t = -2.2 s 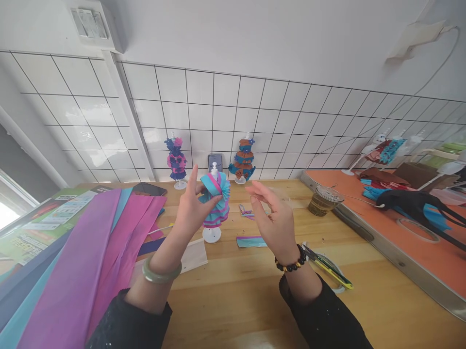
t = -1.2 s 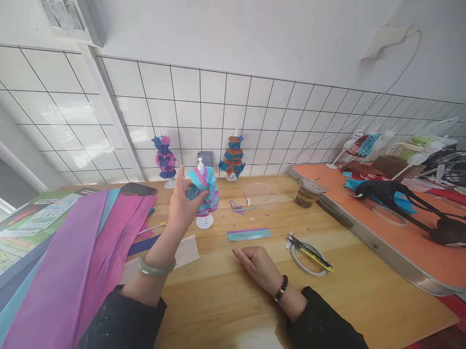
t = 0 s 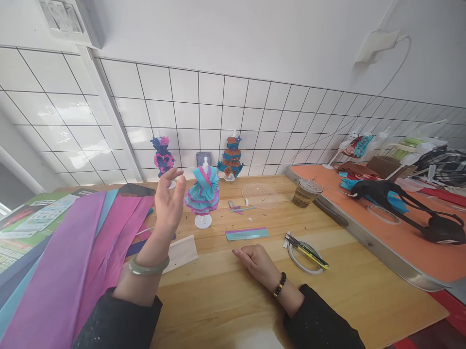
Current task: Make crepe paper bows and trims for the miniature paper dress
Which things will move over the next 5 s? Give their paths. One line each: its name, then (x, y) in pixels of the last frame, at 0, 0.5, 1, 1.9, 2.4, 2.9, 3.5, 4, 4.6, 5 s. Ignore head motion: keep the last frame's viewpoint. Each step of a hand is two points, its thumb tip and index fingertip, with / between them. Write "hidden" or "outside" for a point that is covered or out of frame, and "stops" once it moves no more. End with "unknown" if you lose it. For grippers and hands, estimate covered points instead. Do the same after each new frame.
blue paper strip with purple edge: (247, 234) (247, 234) (247, 234) (252, 222) (235, 231) (186, 272) (181, 254) (177, 253) (169, 248) (189, 284)
left hand: (183, 179)/(180, 170) (188, 191)/(191, 211) (202, 258)/(212, 249) (196, 248)/(205, 246) (204, 252)/(214, 257) (199, 257)/(204, 261) (186, 245)/(191, 243) (181, 243)/(187, 240) (173, 239)/(179, 235) (203, 266)/(206, 270)
right hand: (236, 249)/(251, 264) (235, 251)/(253, 261) (244, 245)/(240, 242) (258, 225)/(258, 219) (246, 240)/(241, 236) (192, 317)/(185, 318) (202, 302)/(188, 294) (205, 294)/(195, 290) (205, 294)/(195, 292) (217, 251)/(213, 246)

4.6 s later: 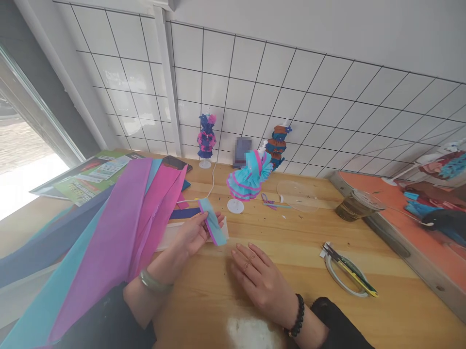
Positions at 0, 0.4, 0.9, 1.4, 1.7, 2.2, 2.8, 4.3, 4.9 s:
blue paper strip with purple edge: (213, 222) (232, 261) (248, 250) (255, 238) (254, 239) (254, 243) (254, 242) (263, 229) (264, 231)
left hand: (212, 215)/(218, 213) (243, 248)/(244, 252) (241, 247)/(246, 243) (240, 246)/(239, 239) (237, 245)/(237, 235) (236, 246)/(238, 236) (234, 238)/(234, 230) (247, 249)/(252, 236) (236, 231)/(238, 224)
right hand: (243, 274)/(232, 269) (258, 238)/(250, 232) (272, 234)/(268, 236) (283, 230)/(279, 233) (282, 234)/(280, 235) (280, 237)/(279, 244) (279, 237)/(279, 247) (293, 222)/(290, 216) (291, 222)/(287, 215)

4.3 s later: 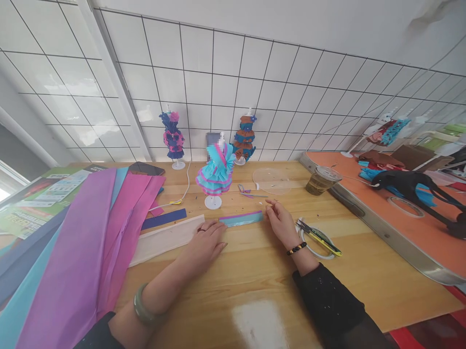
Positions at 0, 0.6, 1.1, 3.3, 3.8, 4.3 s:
large light blue crepe paper sheet: (29, 289) (29, 289) (29, 289) hidden (49, 305) outside
left hand: (225, 243)/(229, 229) (212, 228)/(215, 220) (168, 207)/(168, 201) unknown
right hand: (267, 207)/(264, 202) (265, 207)/(262, 202) (273, 204)/(271, 202) (268, 212)/(258, 214) (258, 222)/(249, 225) (214, 265)/(188, 268)

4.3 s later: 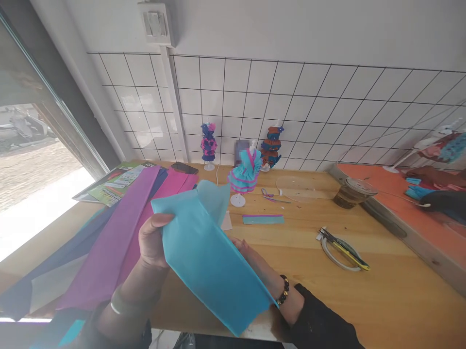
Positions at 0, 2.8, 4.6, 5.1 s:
large light blue crepe paper sheet: (210, 257) (211, 251) (205, 243) (205, 243)
yellow and black scissors: (344, 248) (344, 241) hidden (356, 280)
left hand: (174, 212)/(190, 205) (190, 243)/(181, 225) (348, 276)/(341, 268) (285, 241)/(286, 239)
right hand: (241, 239)/(219, 240) (357, 252)/(349, 243) unknown

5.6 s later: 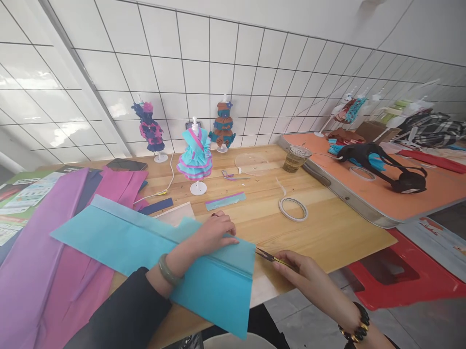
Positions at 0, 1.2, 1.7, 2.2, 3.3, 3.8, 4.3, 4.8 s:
yellow and black scissors: (273, 258) (260, 238) (260, 242) (263, 241) (269, 263) (260, 262) (255, 260) (255, 261)
left hand: (239, 242)/(234, 237) (181, 218)/(181, 221) (176, 227)/(186, 212) (186, 227)/(191, 210) (198, 228)/(198, 229) stops
right hand: (275, 262)/(269, 264) (249, 244)/(255, 249) (246, 253)/(254, 251) (252, 247)/(257, 249) (275, 263)/(279, 280) (265, 261)/(269, 278) (261, 260)/(261, 273) (263, 260)/(261, 272)

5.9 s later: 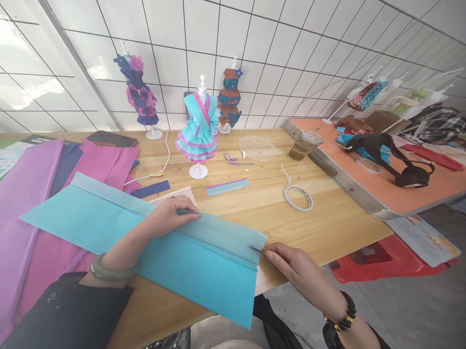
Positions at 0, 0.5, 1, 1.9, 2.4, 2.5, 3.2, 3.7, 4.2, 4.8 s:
yellow and black scissors: (261, 251) (257, 249) (272, 243) (254, 247) (248, 246) (247, 246) (248, 244) (247, 243) (248, 242) (235, 241)
right hand: (271, 251)/(267, 262) (265, 249)/(261, 259) (281, 245)/(275, 253) (262, 247)/(264, 258) (256, 246)/(257, 258) (256, 246)/(256, 258) (255, 246)/(254, 256) (254, 246)/(252, 256) (257, 246)/(257, 257) (241, 242)/(245, 252)

